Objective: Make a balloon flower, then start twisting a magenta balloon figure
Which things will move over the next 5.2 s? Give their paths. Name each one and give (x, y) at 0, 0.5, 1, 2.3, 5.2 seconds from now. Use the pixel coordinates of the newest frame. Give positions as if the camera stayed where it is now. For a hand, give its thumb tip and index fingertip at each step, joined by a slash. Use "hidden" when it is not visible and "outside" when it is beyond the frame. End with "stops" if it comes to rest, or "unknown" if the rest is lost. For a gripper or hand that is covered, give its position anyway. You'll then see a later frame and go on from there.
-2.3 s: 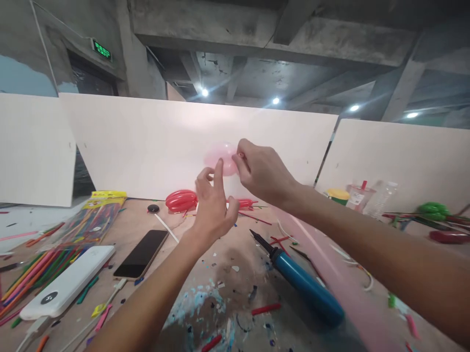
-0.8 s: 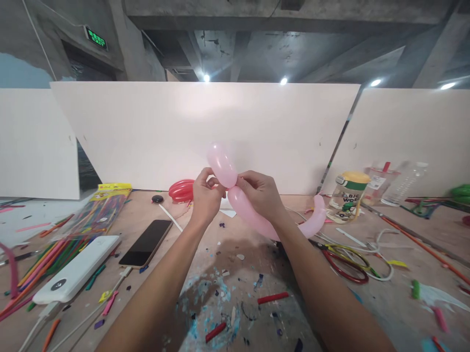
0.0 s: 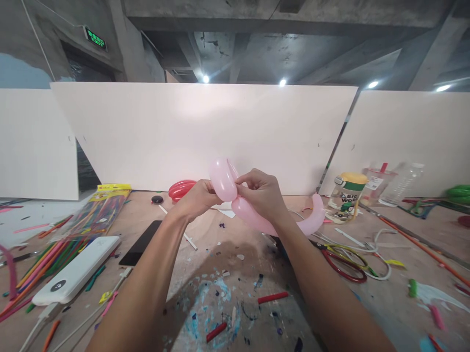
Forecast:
long pink balloon: (231, 194) (236, 180) (246, 177) (236, 178) (243, 179)
left hand: (229, 201)/(232, 201) (230, 185)/(230, 188) (238, 178)/(241, 181) (248, 193)/(256, 185) (234, 185)/(236, 190)
right hand: (235, 188)/(235, 187) (234, 184)/(234, 173) (259, 180)/(256, 176) (248, 182)/(240, 184) (241, 192)/(236, 190)

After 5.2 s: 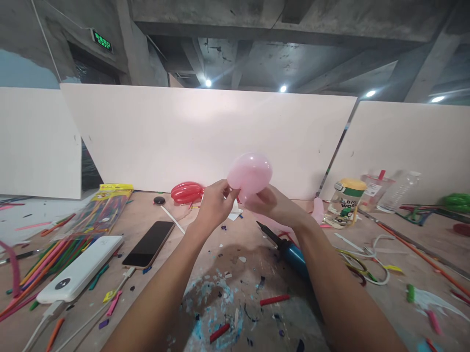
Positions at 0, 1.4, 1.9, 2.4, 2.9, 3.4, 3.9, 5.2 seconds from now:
long pink balloon: (248, 182) (237, 211) (227, 199) (231, 194) (230, 190) (226, 194) (235, 191) (233, 180)
left hand: (239, 188)/(240, 193) (239, 200)/(237, 207) unknown
right hand: (246, 194)/(241, 192) (244, 217)/(237, 208) (235, 197)/(234, 188) (240, 186)/(237, 189) (242, 191)/(240, 190) (238, 195)/(229, 192) (247, 190)/(241, 191) (244, 205)/(247, 190)

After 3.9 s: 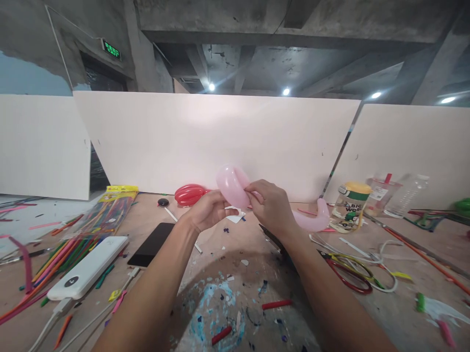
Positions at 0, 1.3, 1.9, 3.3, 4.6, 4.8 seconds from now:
long pink balloon: (237, 194) (236, 183) (216, 198) (228, 213) (208, 199) (205, 192)
left hand: (234, 196)/(240, 196) (227, 176)/(230, 176) (207, 172)/(209, 181) (216, 187)/(208, 199) (192, 169)/(190, 177) (181, 170)/(181, 178)
right hand: (249, 193)/(243, 194) (246, 208)/(249, 193) (231, 221)/(242, 217) (230, 219)/(235, 220) (241, 204)/(246, 194) (241, 199)/(234, 212)

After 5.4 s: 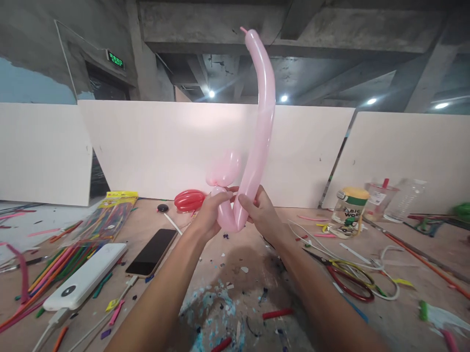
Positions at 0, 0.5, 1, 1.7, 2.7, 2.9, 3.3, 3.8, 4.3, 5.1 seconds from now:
long pink balloon: (246, 191) (245, 192) (252, 192) (252, 194) (256, 207) (256, 206) (254, 195) (251, 195) (255, 203) (254, 197)
left hand: (236, 194)/(241, 190) (245, 212)/(252, 205) unknown
right hand: (240, 195)/(239, 190) (240, 204)/(236, 198) (249, 202)/(248, 205) (243, 206)/(246, 211) (256, 227)/(244, 210) (259, 222)/(244, 199) (248, 202)/(246, 199) (245, 200)/(246, 199) (256, 205)/(244, 200) unknown

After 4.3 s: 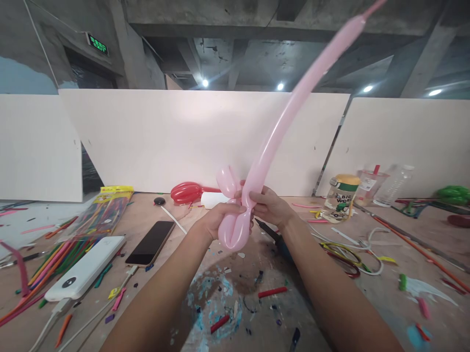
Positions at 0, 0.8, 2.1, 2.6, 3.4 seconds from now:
long pink balloon: (249, 192) (248, 185) (248, 182) (244, 186) (243, 206)
left hand: (244, 209)/(250, 211) (248, 203)/(247, 205) (240, 204)/(246, 196) (233, 208)/(243, 211) (242, 242)/(243, 235)

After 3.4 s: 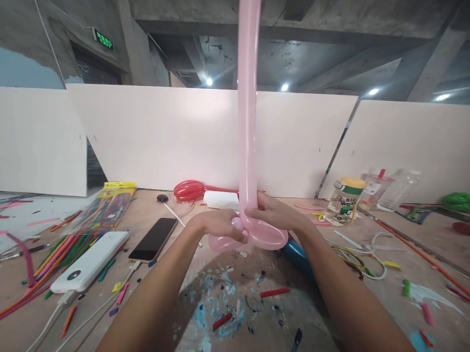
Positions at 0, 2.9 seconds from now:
long pink balloon: (248, 205) (248, 182)
left hand: (246, 241)/(247, 235) (247, 194)/(235, 184)

